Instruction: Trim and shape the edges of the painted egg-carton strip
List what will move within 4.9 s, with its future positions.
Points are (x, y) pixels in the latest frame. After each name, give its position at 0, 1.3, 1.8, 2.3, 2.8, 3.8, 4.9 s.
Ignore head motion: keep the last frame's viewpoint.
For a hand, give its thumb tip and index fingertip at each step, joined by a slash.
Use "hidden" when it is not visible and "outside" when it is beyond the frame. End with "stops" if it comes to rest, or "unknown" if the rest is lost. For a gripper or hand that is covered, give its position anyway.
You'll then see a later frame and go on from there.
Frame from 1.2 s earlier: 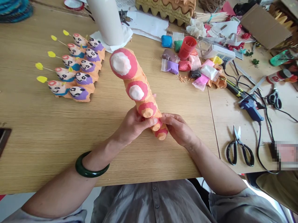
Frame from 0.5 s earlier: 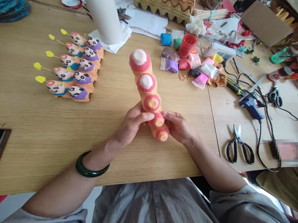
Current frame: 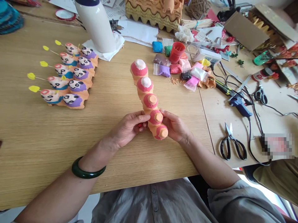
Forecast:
pink-and-orange egg-carton strip: (149, 102) (158, 97) (161, 94) (158, 96) (159, 94) (148, 109) (148, 109)
small piece of pink clay: (140, 125) hidden (150, 118) hidden hidden (136, 112) hidden
left hand: (151, 115)/(148, 121) (153, 115)/(153, 117) (148, 114)/(152, 111) (146, 111)/(149, 110) (140, 115)/(145, 98) (137, 109)/(145, 93) (144, 117)/(145, 116)
right hand: (158, 109)/(154, 113) (164, 105)/(163, 111) (166, 102)/(164, 108) (164, 103)/(163, 108) (167, 99)/(166, 105) (161, 110)/(161, 115) (158, 107)/(161, 111)

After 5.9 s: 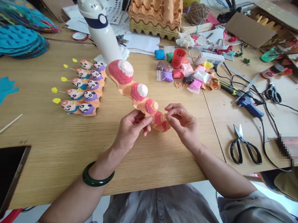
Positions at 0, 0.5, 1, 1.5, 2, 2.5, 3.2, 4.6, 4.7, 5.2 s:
pink-and-orange egg-carton strip: (149, 107) (147, 106) (150, 102) (148, 100) (128, 101) (129, 102) (126, 101) (137, 94) (136, 95) (139, 91)
left hand: (155, 117)/(150, 117) (152, 115)/(147, 114) (150, 116)/(153, 119) (162, 125)/(157, 124) (158, 119)/(151, 121) (158, 118)/(153, 122) (157, 118)/(149, 124) (162, 124)/(159, 123) (161, 123)/(157, 124) (160, 123)/(157, 124)
right hand: (166, 115)/(167, 118) (165, 113)/(164, 116) (169, 111)/(167, 113) (167, 111)/(165, 113) (164, 118)/(164, 119) (161, 119)/(161, 120) (159, 123)/(154, 123) (163, 110)/(167, 118) (163, 111)/(166, 119) (160, 112)/(164, 119)

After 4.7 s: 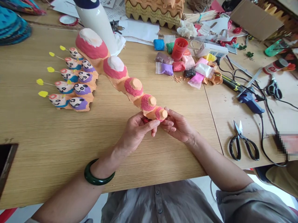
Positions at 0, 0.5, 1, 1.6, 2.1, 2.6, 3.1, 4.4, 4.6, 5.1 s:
left hand: (161, 120)/(156, 121) (159, 120)/(156, 121) (156, 118)/(152, 122) (159, 120)/(154, 119) (160, 122)/(153, 121) (157, 120)/(150, 123) (160, 121)/(153, 121) (160, 122)/(154, 121) (160, 122)/(152, 123) (158, 122)/(151, 128)
right hand: (162, 107)/(166, 115) (160, 108)/(163, 116) (160, 109)/(161, 117) (160, 108)/(164, 116) (159, 108)/(164, 116) (158, 110)/(159, 116) (159, 109)/(163, 115) (159, 109)/(162, 116) (159, 110)/(160, 117) (158, 111)/(158, 117)

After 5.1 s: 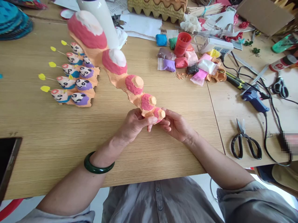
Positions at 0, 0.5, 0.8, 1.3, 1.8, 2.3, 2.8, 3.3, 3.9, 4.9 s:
pink-and-orange egg-carton strip: (134, 86) (133, 86) (132, 86) (137, 86) (142, 91) (144, 93) stops
small piece of pink clay: hidden hidden hidden hidden hidden (135, 107) (153, 118) (158, 115) (158, 113) hidden
left hand: (160, 119)/(152, 124) (158, 116)/(154, 120) (158, 115)/(156, 119) (157, 116)/(155, 117) (149, 106)/(147, 113) (126, 82)/(146, 93) (138, 96)/(170, 100) (159, 121)/(167, 108) (158, 115)/(160, 113) (157, 117)/(159, 118)
right hand: (160, 107)/(160, 113) (161, 107)/(161, 113) (160, 105)/(162, 113) (161, 106)/(163, 111) (160, 108)/(158, 114) (167, 108)/(162, 110) (155, 119)/(157, 117) (161, 115)/(161, 117) (158, 113)/(160, 119) (157, 115)/(160, 121)

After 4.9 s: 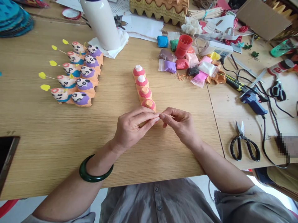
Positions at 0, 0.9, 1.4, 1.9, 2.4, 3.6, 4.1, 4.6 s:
pink-and-orange egg-carton strip: (145, 94) (145, 94) (147, 94) (148, 89) (149, 75) (146, 78) (136, 82) (138, 79)
small piece of pink clay: hidden hidden (168, 101) (175, 96) hidden hidden hidden hidden
left hand: (158, 117)/(160, 119) (146, 116)/(140, 120) (150, 116)/(148, 118) (157, 113)/(157, 115) (156, 106)/(150, 112) (157, 110)/(151, 115) (154, 108)/(146, 114) (154, 111)/(145, 116)
right hand: (158, 116)/(160, 122) (160, 110)/(163, 108) (165, 108)/(166, 102) (170, 104)/(173, 98) (171, 112)/(163, 106) (161, 119)/(154, 108) (166, 118)/(153, 109) (161, 108)/(155, 112)

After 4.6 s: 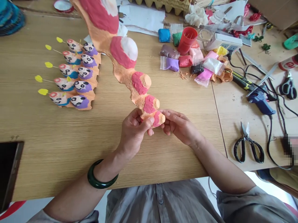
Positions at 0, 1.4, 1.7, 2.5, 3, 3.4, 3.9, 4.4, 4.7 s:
left hand: (156, 116)/(147, 120) (158, 118)/(151, 123) (156, 116)/(154, 120) (157, 114)/(156, 116) (158, 115)/(156, 118) stops
right hand: (163, 112)/(156, 115) (165, 115)/(161, 114) (166, 112)/(161, 113) (165, 110)/(163, 114) (164, 111)/(162, 114) (164, 110)/(164, 115) (165, 111)/(161, 114) stops

